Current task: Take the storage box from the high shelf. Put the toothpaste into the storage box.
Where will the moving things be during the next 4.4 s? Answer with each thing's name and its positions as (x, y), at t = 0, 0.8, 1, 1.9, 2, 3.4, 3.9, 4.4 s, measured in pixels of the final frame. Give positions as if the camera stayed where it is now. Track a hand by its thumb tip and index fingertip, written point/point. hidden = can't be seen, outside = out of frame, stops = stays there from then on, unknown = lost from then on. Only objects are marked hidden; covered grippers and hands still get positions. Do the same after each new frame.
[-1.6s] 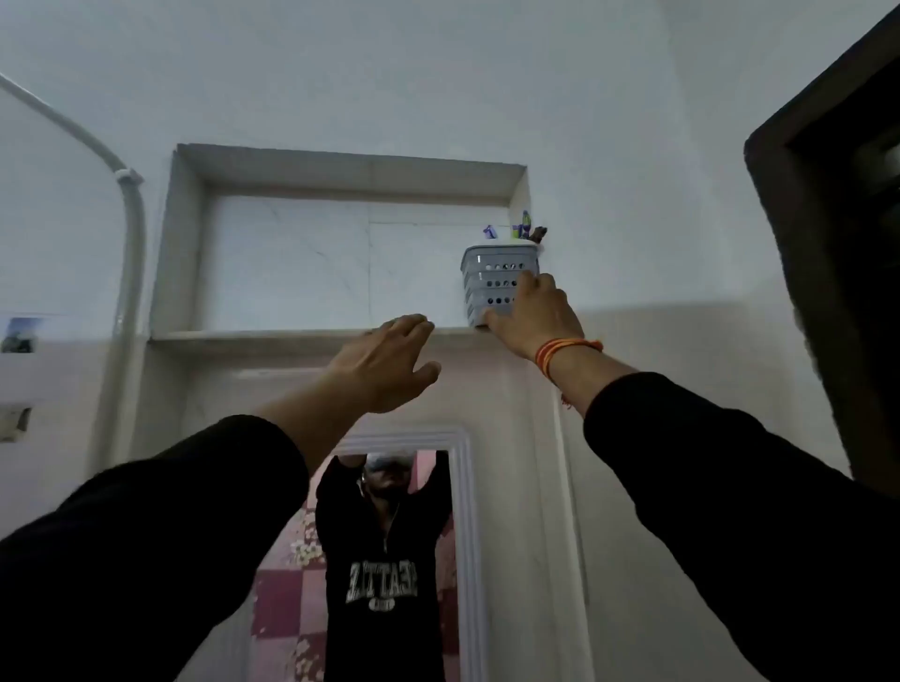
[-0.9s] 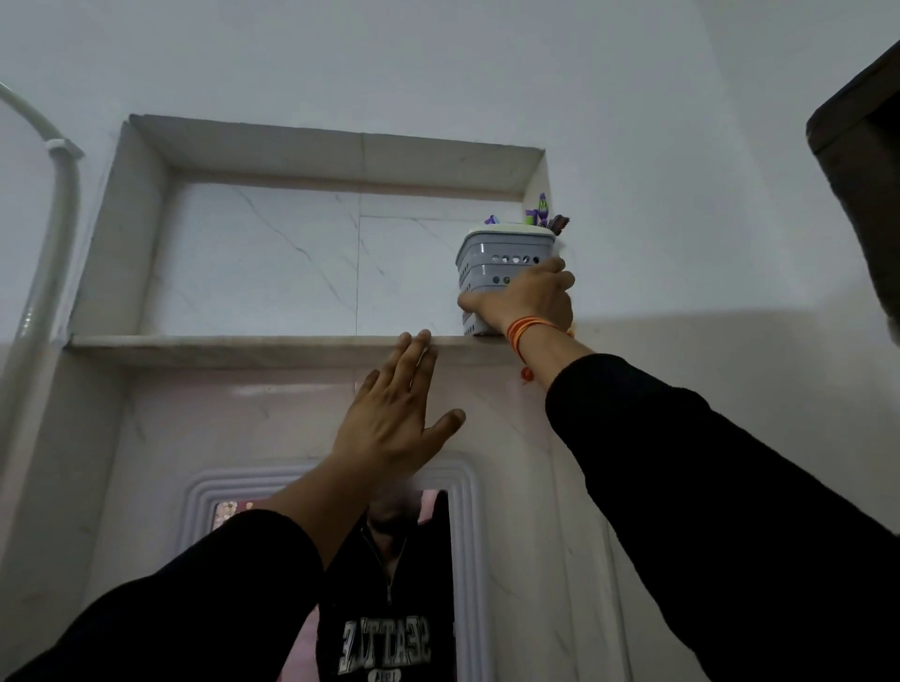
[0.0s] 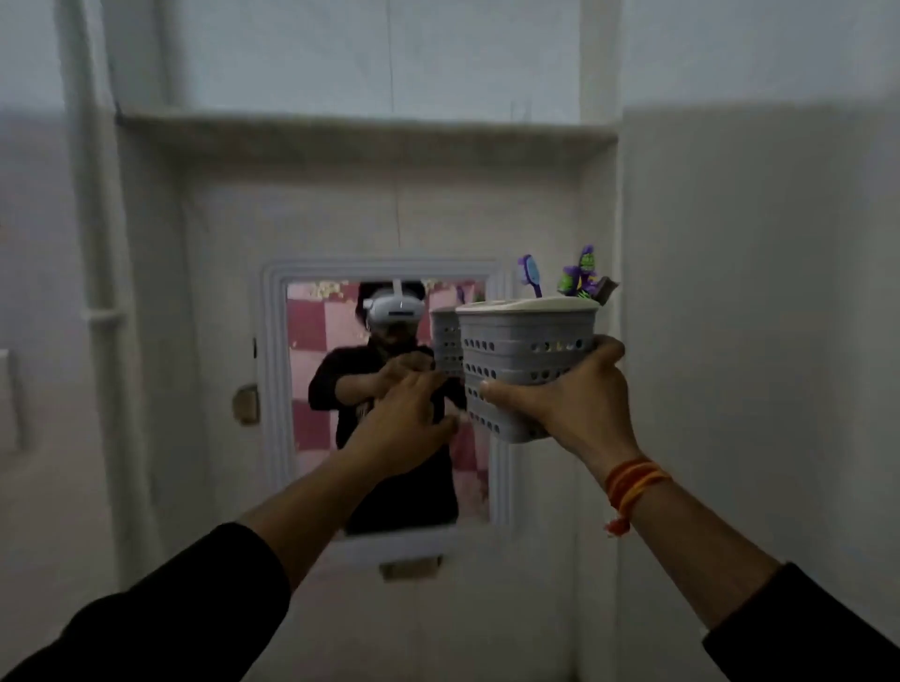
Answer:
gray perforated storage box with toothbrushes: (527, 363) outside outside outside outside outside outside outside
large flattened red toothpaste tube: hidden outside outside outside outside (503, 667) outside outside
left hand: (460, 415)/(456, 378) outside outside (514, 647)/(520, 652) outside outside/(516, 642) (540, 677)/(555, 668) (500, 643)/(488, 667)
right hand: (484, 382)/(573, 337) outside outside outside outside outside outside outside

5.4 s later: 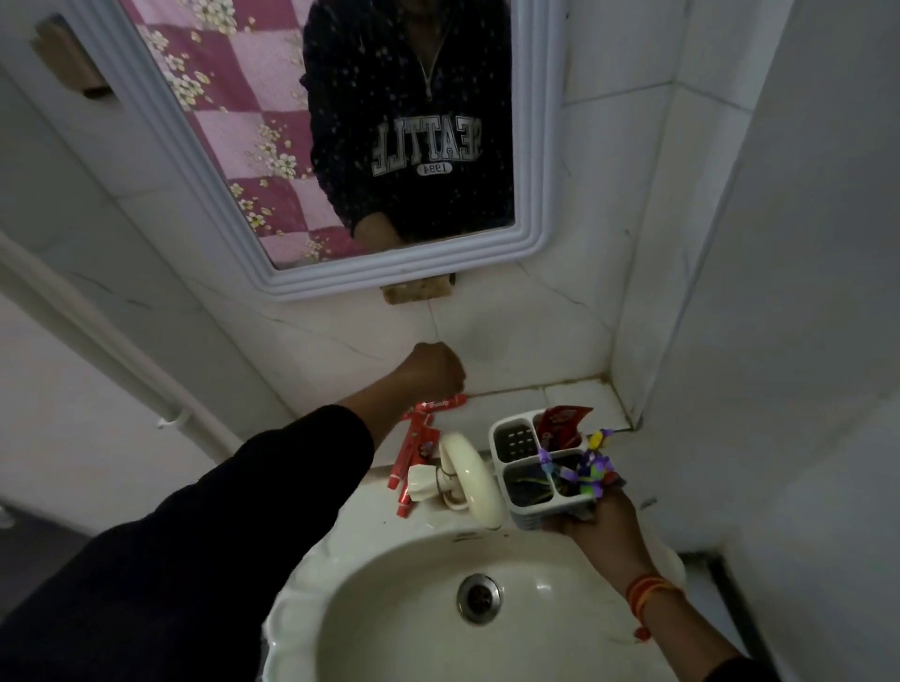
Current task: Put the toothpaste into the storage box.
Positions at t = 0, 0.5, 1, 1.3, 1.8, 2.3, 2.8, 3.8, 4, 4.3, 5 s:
small red toothpaste tube: (439, 404) (450, 400) (494, 428) (533, 527) (529, 507) (517, 498) (522, 515) hidden hidden hidden hidden
small red toothpaste tube: (411, 487) (411, 487) (411, 487) (411, 487) (411, 487) (396, 492) (472, 426) (514, 512) (531, 502) (524, 498) (519, 497)
small red toothpaste tube: (406, 451) (406, 451) (406, 451) (406, 451) (406, 451) (406, 451) (406, 451) (406, 451) (406, 451) (406, 451) (456, 366)
right hand: (546, 522)/(557, 495) (550, 519)/(556, 495) (548, 517)/(557, 494) (551, 521)/(562, 484) (555, 512)/(555, 471) (549, 514)/(556, 487) (547, 522)/(558, 474) (554, 520)/(561, 473) (548, 522)/(559, 472) stops

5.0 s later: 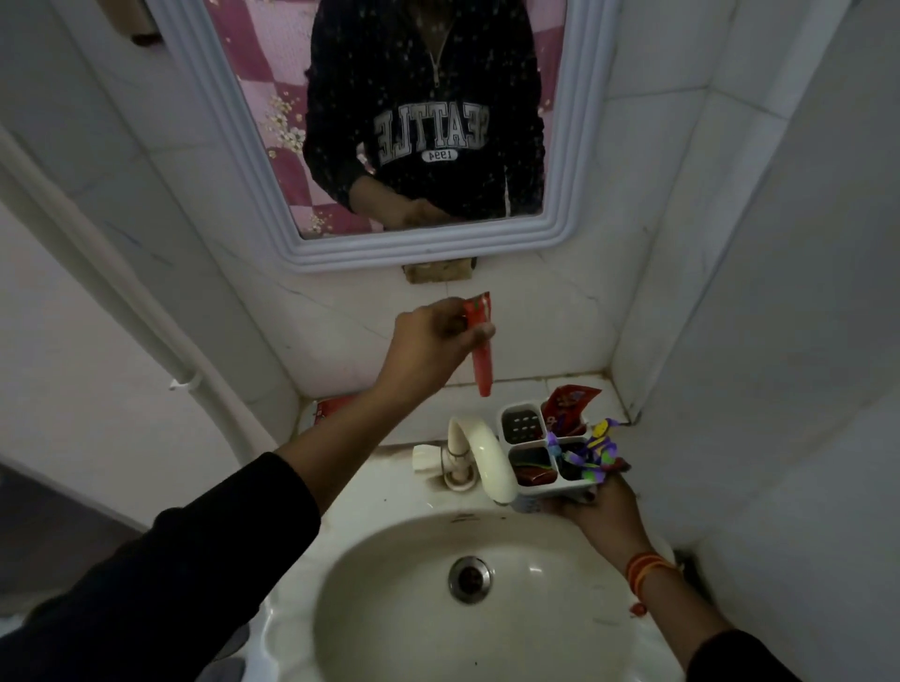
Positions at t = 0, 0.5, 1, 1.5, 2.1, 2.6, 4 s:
gray perforated storage box with toothbrushes: (547, 454) (550, 453) (550, 449) (551, 451) (549, 457) (547, 457) (584, 403)
large flattened red toothpaste tube: (567, 409) (565, 407) (570, 410) (570, 410) (566, 405) (562, 407) (601, 348)
small red toothpaste tube: (534, 474) (551, 478) (527, 469) (517, 466) (539, 474) (552, 477) (596, 402)
small red toothpaste tube: (481, 345) (525, 428) (522, 429) (518, 428) hidden hidden hidden
red tube with white cap: (335, 406) (335, 406) (343, 404) (394, 398) (524, 415) (539, 416) (573, 352)
left hand: (488, 330)/(479, 317) (515, 394)/(514, 386) (380, 417)/(386, 394) (425, 403)/(429, 373) (542, 419)/(532, 393) (530, 395)/(523, 377) (554, 295)/(548, 342)
right hand: (542, 503)/(556, 461) (547, 505)/(561, 457) (550, 506)/(560, 469) (548, 510)/(557, 471) (548, 508)/(564, 465) (549, 501)/(565, 472) (585, 443)/(601, 404)

